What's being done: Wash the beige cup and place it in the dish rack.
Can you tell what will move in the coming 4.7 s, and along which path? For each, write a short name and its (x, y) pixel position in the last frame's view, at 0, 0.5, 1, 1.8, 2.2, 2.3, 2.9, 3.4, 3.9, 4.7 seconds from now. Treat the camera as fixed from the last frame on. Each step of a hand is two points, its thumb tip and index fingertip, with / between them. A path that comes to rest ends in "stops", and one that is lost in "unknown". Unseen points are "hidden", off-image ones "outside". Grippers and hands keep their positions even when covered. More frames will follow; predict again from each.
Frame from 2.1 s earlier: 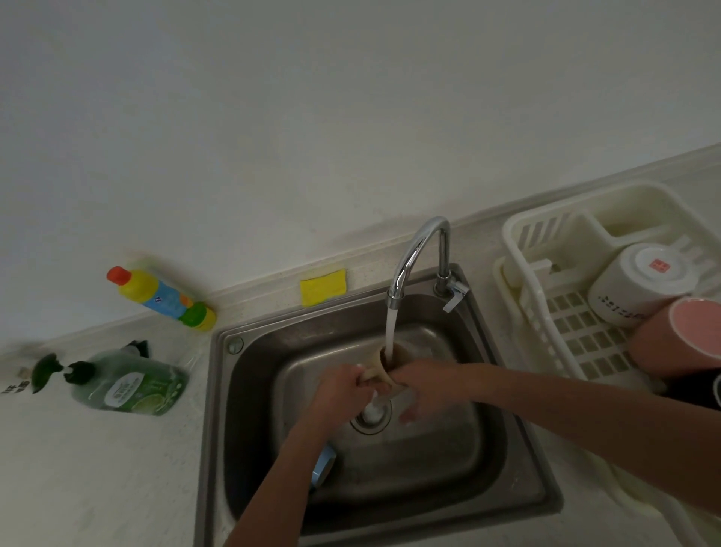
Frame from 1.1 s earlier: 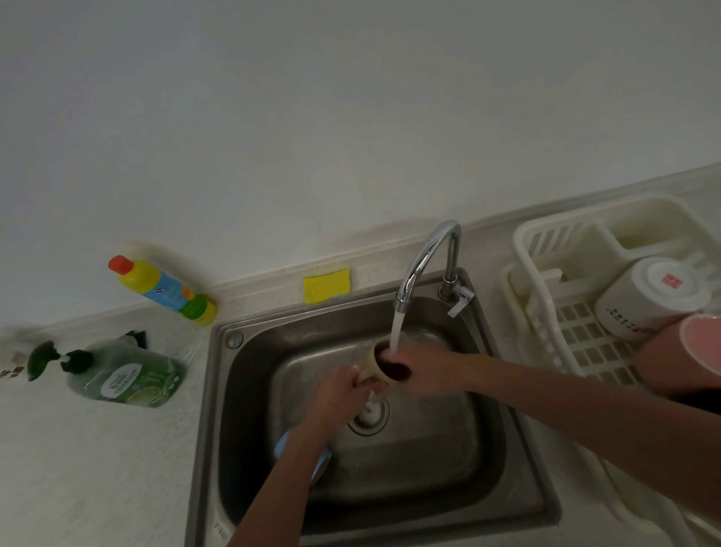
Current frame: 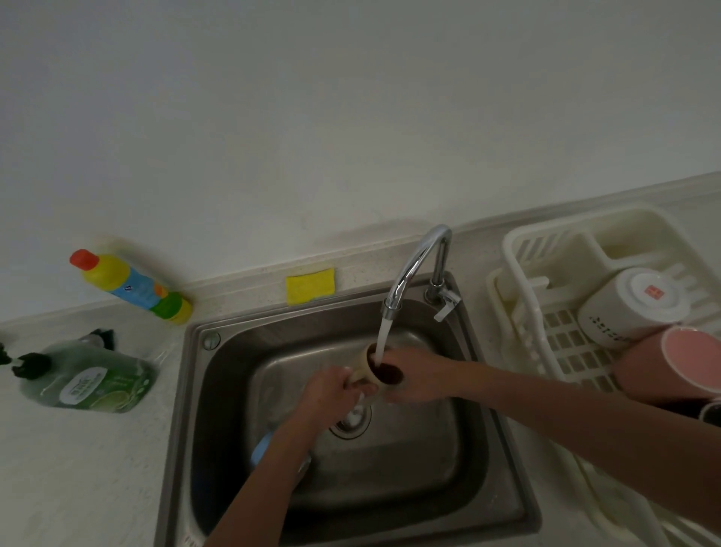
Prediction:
beige mug with cartoon print: (376, 369) (367, 365) (369, 372) (372, 373) (369, 371) (368, 371) (366, 381) (379, 366) (361, 360) (405, 351)
left hand: (371, 385)/(359, 395) (363, 382)/(350, 393) (361, 386)/(349, 396) (363, 388)/(352, 396) (362, 388)/(351, 396) (364, 389)/(349, 398) (351, 370)/(351, 388) (357, 368)/(369, 383) (339, 370)/(348, 363) (403, 344)/(403, 342)
right hand: (386, 402)/(370, 379) (377, 405)/(363, 378) (376, 412)/(359, 384) (376, 415)/(362, 392) (377, 409)/(363, 380) (384, 422)/(365, 391) (385, 349)/(375, 344) (390, 351)/(372, 362) (366, 389)/(362, 338) (412, 326)/(401, 352)

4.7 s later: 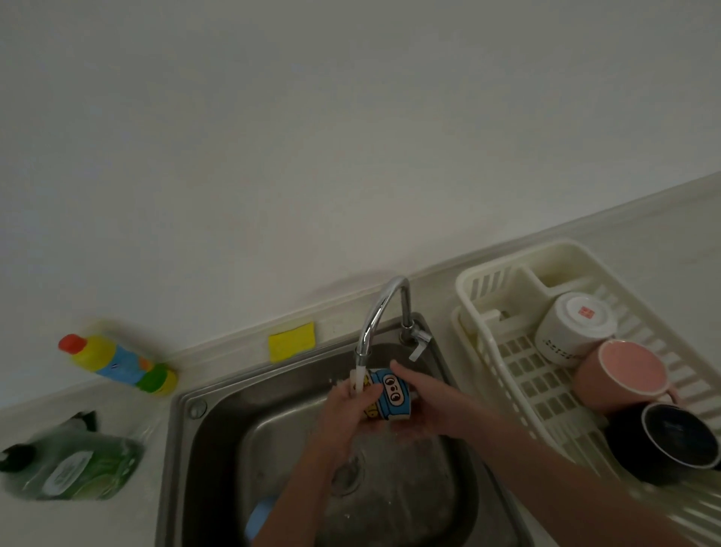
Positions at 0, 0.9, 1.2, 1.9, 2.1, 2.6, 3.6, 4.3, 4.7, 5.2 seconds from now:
beige mug with cartoon print: (382, 395) (363, 409) (365, 416) (362, 405) (362, 408) (359, 409) (360, 416) (363, 422) (359, 415) (357, 413)
left hand: (379, 388)/(380, 386) (355, 407)/(360, 405) (351, 400)/(357, 407) (351, 386)/(361, 393) (351, 386)/(356, 398) (352, 393)/(360, 397) (345, 398)/(353, 408) (348, 402)/(353, 406) (350, 401)/(356, 408) (354, 417)/(355, 409)
right hand: (384, 370)/(380, 396) (366, 409)/(361, 386) (368, 389)/(364, 389) (361, 396)/(361, 383) (357, 398)/(361, 385) (358, 387)/(359, 392) (359, 393)/(361, 397) (358, 401)/(361, 400) (357, 400)/(360, 385) (365, 381)/(356, 404)

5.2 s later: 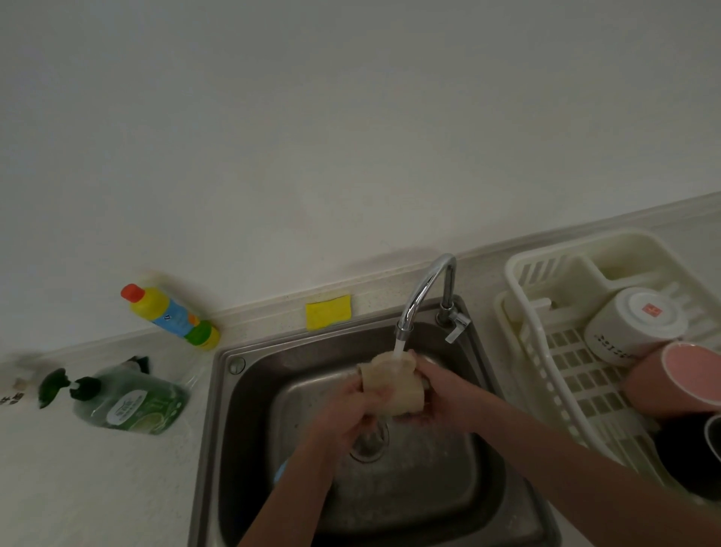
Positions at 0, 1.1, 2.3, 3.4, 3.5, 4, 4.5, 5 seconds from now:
beige mug with cartoon print: (392, 386) (392, 384) (380, 376) (377, 371) (374, 367) (417, 382) (377, 375) (413, 383)
left hand: (390, 389)/(391, 382) (383, 372)/(387, 377) (365, 383)/(361, 385) (357, 380)/(357, 397) (354, 382)/(357, 389) (397, 401)/(400, 396) (367, 397)/(358, 401) (405, 404)/(388, 411)
right hand: (402, 356)/(390, 378) (394, 364)/(394, 361) (373, 404)/(387, 353) (382, 402)/(385, 351) (379, 398)/(383, 348) (417, 419)/(421, 358) (384, 405)/(382, 356) (420, 419)/(421, 357)

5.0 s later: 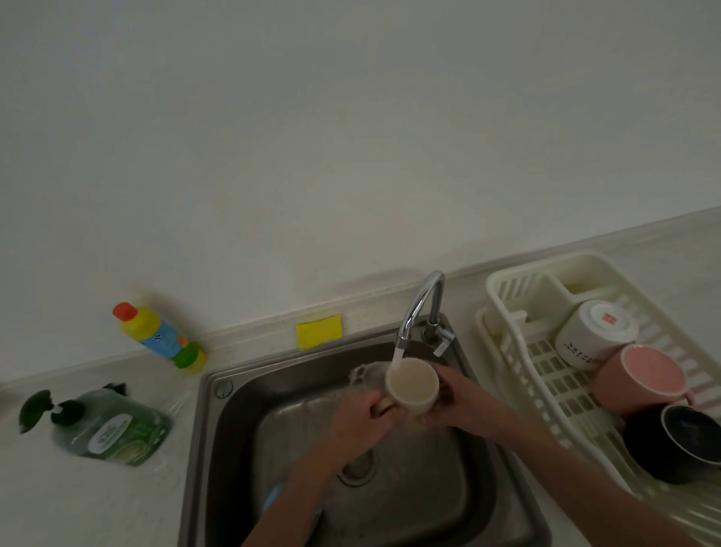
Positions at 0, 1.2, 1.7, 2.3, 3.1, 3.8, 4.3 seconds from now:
beige mug with cartoon print: (410, 391) (399, 389) (375, 383) (405, 395) (401, 376) (379, 384) (413, 385)
left hand: (406, 411)/(388, 420) (391, 410)/(385, 413) (363, 404)/(356, 410) (395, 413)/(384, 421) (394, 391)/(383, 393) (375, 404)/(359, 416) (407, 406)/(391, 418)
right hand: (419, 426)/(415, 368) (407, 424)/(400, 368) (385, 416)/(381, 374) (414, 428)/(404, 372) (410, 409)/(401, 353) (388, 411)/(382, 367) (426, 418)/(410, 361)

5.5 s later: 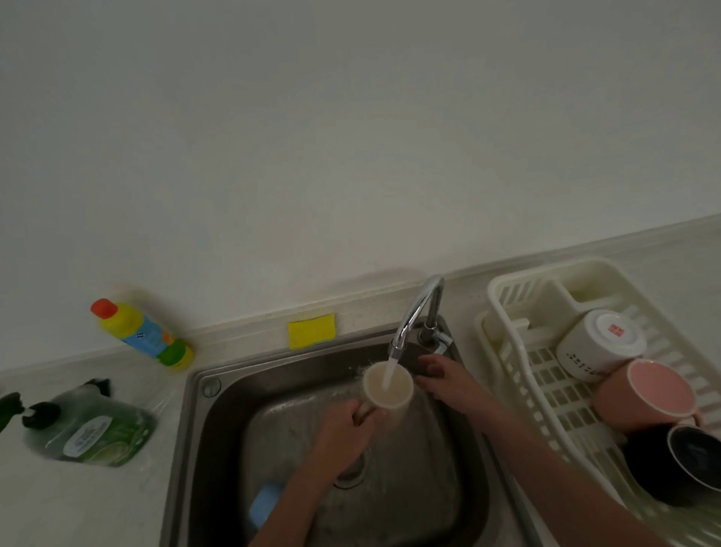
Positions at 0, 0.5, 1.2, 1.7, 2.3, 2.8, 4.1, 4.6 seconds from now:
beige mug with cartoon print: (389, 394) (391, 393) (388, 396) (388, 388) (389, 400) (390, 416) (716, 493) outside
left hand: (382, 411)/(369, 427) (386, 410)/(371, 425) (382, 404)/(367, 426) (384, 404)/(371, 428) (382, 417)/(371, 440) (379, 431)/(367, 456) (698, 534)/(696, 456) outside/(714, 469)
right hand: (413, 382)/(416, 360) (416, 376)/(417, 360) (440, 358)/(442, 314) (390, 428)/(399, 364) (386, 436)/(399, 378) (397, 450)/(401, 397) (719, 532)/(710, 429) outside

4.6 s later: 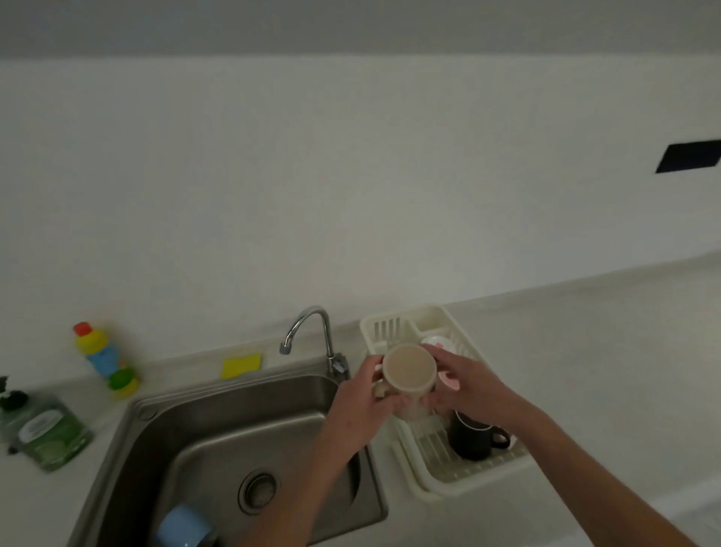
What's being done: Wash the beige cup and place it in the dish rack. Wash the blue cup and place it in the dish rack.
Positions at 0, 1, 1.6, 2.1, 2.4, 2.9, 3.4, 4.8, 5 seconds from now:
beige mug with cartoon print: (409, 377) (412, 358) (401, 368) (404, 371) (402, 369) (404, 364) (396, 366) stops
left hand: (408, 400)/(394, 359) (431, 367)/(397, 349) (414, 378)/(387, 360) (411, 377)/(392, 360) (412, 379)/(392, 359) (404, 366)/(379, 372) (350, 420)/(333, 410) (183, 457)/(180, 449) (190, 452)/(186, 444)
right hand: (425, 404)/(413, 352) (428, 368)/(405, 337) (419, 376)/(395, 345) (418, 380)/(399, 350) (416, 378)/(399, 351) (407, 355)/(400, 337) (390, 375)/(388, 358) (223, 437)/(232, 428) (228, 433)/(240, 424)

